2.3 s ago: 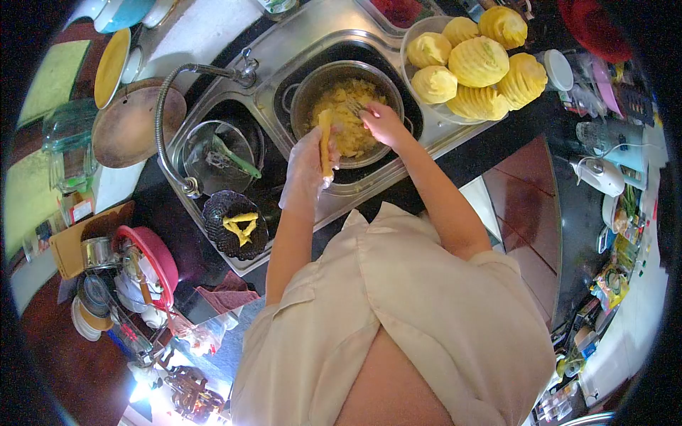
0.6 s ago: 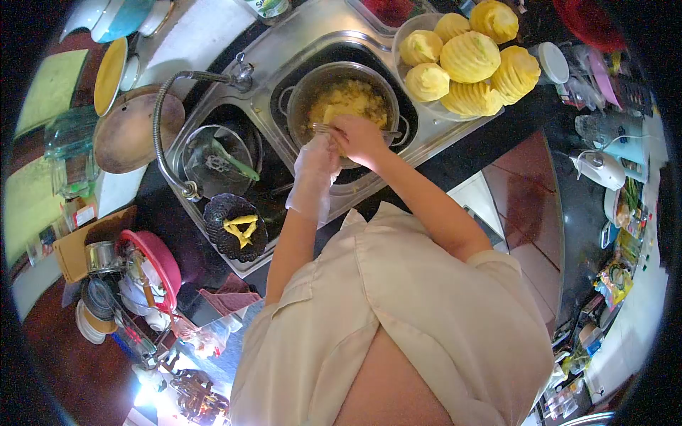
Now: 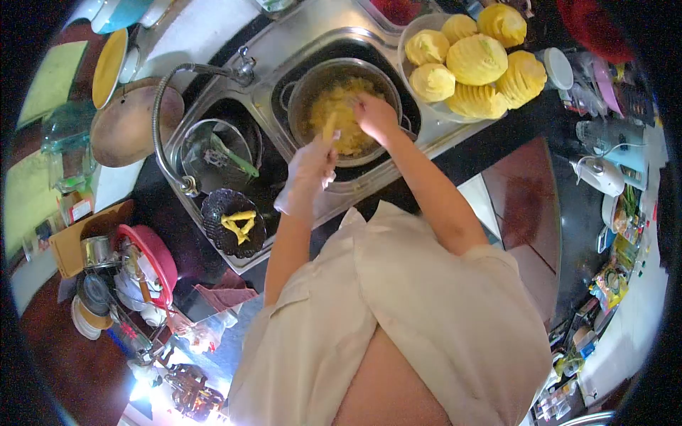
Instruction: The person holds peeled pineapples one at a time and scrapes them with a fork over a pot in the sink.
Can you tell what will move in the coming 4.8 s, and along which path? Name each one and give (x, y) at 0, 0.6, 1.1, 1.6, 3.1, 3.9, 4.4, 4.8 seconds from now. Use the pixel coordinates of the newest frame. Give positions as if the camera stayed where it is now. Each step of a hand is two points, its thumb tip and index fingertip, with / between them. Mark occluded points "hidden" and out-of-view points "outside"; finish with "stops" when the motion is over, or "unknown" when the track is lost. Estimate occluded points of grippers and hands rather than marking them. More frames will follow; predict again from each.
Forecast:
metal fork: (368, 111) (365, 121) (353, 128) (355, 125) (360, 125) (358, 114) (358, 127) (358, 108)
thin pineapple core: (328, 132) (335, 108) (335, 130) (333, 142) stops
left hand: (337, 145)/(336, 143) (337, 118)/(346, 117) (335, 131)/(339, 136) (342, 150)/(341, 138) (337, 136)/(336, 146) (334, 144)/(343, 139) (338, 148)/(338, 147) (333, 140)/(344, 140)
right hand: (354, 113)/(357, 110) (353, 129)/(355, 127) (346, 128)/(350, 129) (340, 125)/(343, 123) (343, 124)/(346, 123) (351, 112)/(356, 115) (341, 125)/(345, 125) (343, 109)/(344, 116)

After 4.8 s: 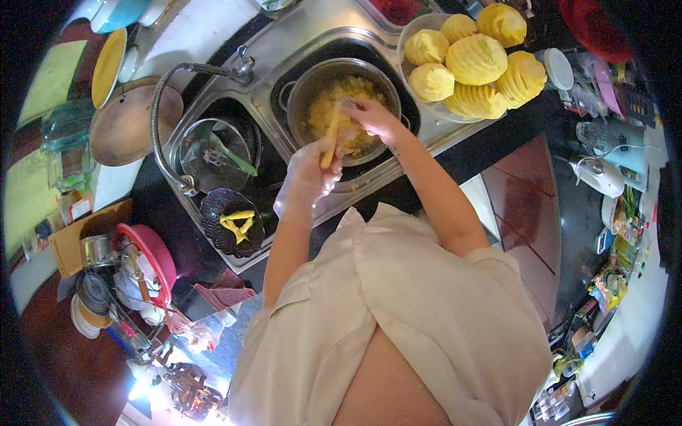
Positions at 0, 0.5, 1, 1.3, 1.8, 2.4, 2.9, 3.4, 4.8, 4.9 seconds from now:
metal fork: (357, 108) (343, 132) (345, 120) (355, 106) (346, 127) (348, 127) (350, 126) (359, 118) (384, 131) (385, 133)
thin pineapple core: (331, 136) (332, 139) (327, 134) (325, 139) (329, 144) (332, 148) (330, 156) (319, 159) hidden hidden
left hand: (331, 140)/(343, 140) (340, 137)/(340, 141) (335, 137)/(337, 138) (325, 138)/(333, 136) (334, 136)/(335, 141) (330, 134)/(340, 139) (331, 128)/(336, 138) (322, 136)/(325, 144) (540, 33)/(538, 11) (521, 38)/(515, 20)
right hand: (342, 108)/(343, 116) (336, 132)/(339, 130) (338, 123)/(342, 123) (346, 104)/(349, 105) (339, 128)/(341, 124) (344, 130)/(342, 125) (347, 126)/(348, 124) (358, 121)/(354, 112) (383, 136)/(381, 142) (380, 140)/(380, 145)

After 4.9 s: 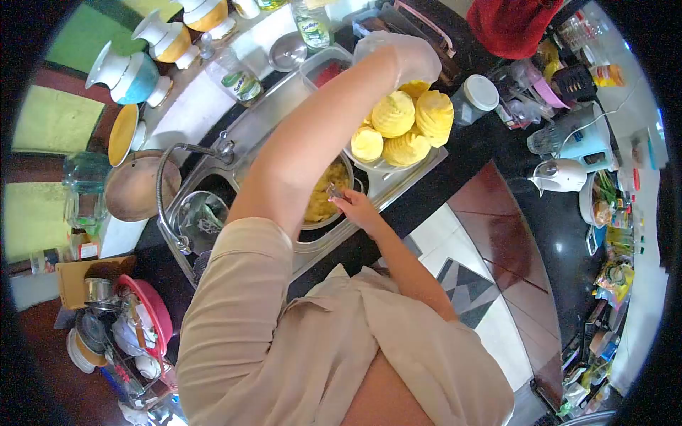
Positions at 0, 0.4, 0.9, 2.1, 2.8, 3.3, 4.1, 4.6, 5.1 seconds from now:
metal fork: (337, 194) (342, 194) (338, 187) (320, 187) (321, 176) (310, 194) (310, 193) (320, 176) (311, 192)
peeled golden pineapple: (413, 81) (412, 82) (299, 122) (296, 190) (299, 190) (295, 194) (294, 190) (299, 189) (292, 189)
left hand: (426, 78)/(421, 64) (426, 75)/(424, 68) (277, 134)/(292, 127) (286, 180)/(289, 178) (293, 180)/(293, 178) (287, 180)/(291, 178) (296, 183)/(286, 178) (302, 187)/(291, 177) (294, 185)/(287, 176)
right hand: (332, 200)/(335, 205) (336, 197)/(338, 204) (340, 186)/(335, 198) (318, 184)/(318, 182) (317, 183)/(317, 180) (312, 194)/(313, 192) (316, 191)/(311, 186) (317, 183)/(317, 180) (318, 197)/(313, 191)

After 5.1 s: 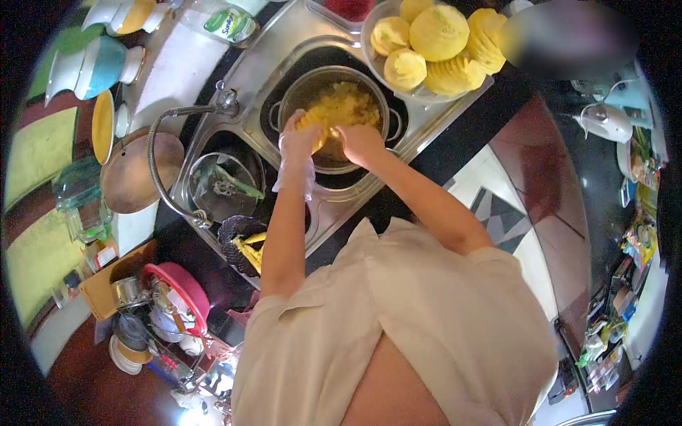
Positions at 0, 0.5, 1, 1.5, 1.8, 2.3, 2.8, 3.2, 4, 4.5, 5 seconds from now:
metal fork: (339, 132) (344, 123) (345, 135) (354, 117) (345, 127) (356, 134) (345, 120) (332, 102) (331, 92) stops
peeled golden pineapple: (312, 130) (318, 130) (312, 130) (309, 144) (319, 139) (304, 133) (302, 144) (307, 146) (319, 146) stops
left hand: (317, 126)/(305, 117) (306, 119)/(312, 114) (304, 127)/(309, 120) (298, 138)/(311, 133) (301, 135)/(311, 130) (284, 129)/(296, 121) (288, 137)/(295, 135) (291, 138)/(305, 133) (300, 135)/(308, 134) stops
right hand: (348, 137)/(341, 130) (346, 126)/(341, 118) (352, 137)/(347, 137) (352, 121)/(345, 115) (343, 133)/(336, 136) (367, 140)/(362, 131) (335, 118)/(337, 123) (304, 113)/(325, 112) (310, 112)/(327, 111) (309, 114)/(324, 114) (316, 117)/(330, 116)

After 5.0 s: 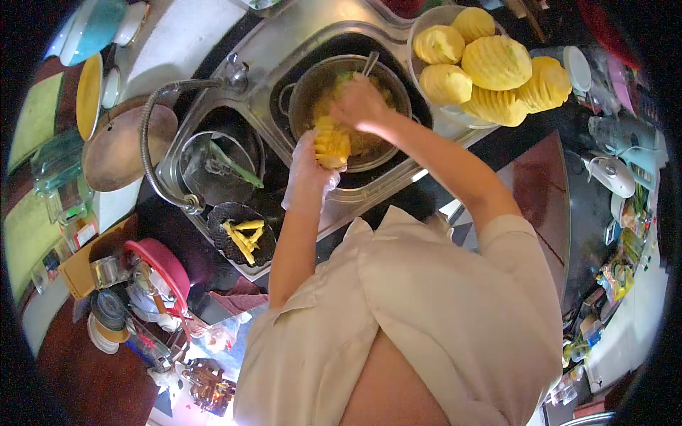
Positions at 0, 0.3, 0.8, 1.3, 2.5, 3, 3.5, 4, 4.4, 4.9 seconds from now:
metal fork: (358, 85) (353, 90) (361, 83) (351, 92) (364, 83) (356, 105) (365, 87) (358, 88) (356, 88) (362, 95)
peeled golden pineapple: (331, 143) (332, 143) (334, 143) (330, 146) (336, 144) (321, 144) (312, 141) (316, 143) (324, 146) (326, 145)
left hand: (319, 130)/(325, 129) (314, 129)/(325, 128) (320, 131)/(327, 128) (315, 129)/(324, 128) (320, 132)/(332, 125) (298, 137)/(323, 127) (286, 138)/(316, 124) (295, 133)/(316, 123) (304, 136)/(323, 129) (308, 132)/(320, 128)
right hand: (335, 108)/(350, 110) (322, 109)/(338, 111) (333, 101)/(346, 103) (321, 118)/(337, 121) (333, 100)/(348, 101) (333, 97)/(342, 104) (334, 93)/(351, 97) (328, 102)/(348, 105) (334, 107)/(347, 107) (330, 120)/(345, 120)

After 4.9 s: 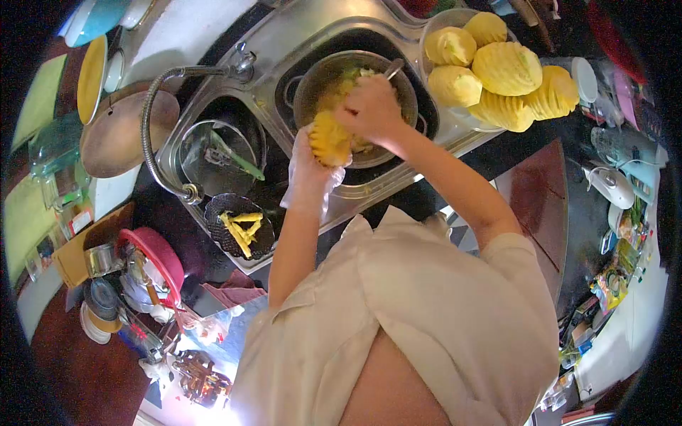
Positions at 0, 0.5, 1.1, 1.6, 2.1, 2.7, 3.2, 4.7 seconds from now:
metal fork: (371, 92) (361, 94) (359, 87) (366, 82) (380, 79) (368, 120) (378, 114) (365, 123)
peeled golden pineapple: (330, 140) (339, 142) (330, 140) (334, 143) (331, 145) (331, 116) (348, 126) (339, 127)
left hand: (313, 126)/(326, 122) (317, 122)/(332, 117) (311, 124)/(326, 120) (318, 127)/(334, 124) (311, 130)/(331, 125) (312, 108)/(336, 98) (334, 113)/(350, 109) (331, 109)/(339, 108)
right hand: (337, 114)/(352, 115) (333, 120)/(348, 118) (327, 115)/(341, 116) (334, 101)/(350, 101) (346, 86)/(363, 90) (370, 126)/(371, 128) (378, 119)/(377, 108) (370, 129)/(367, 126)

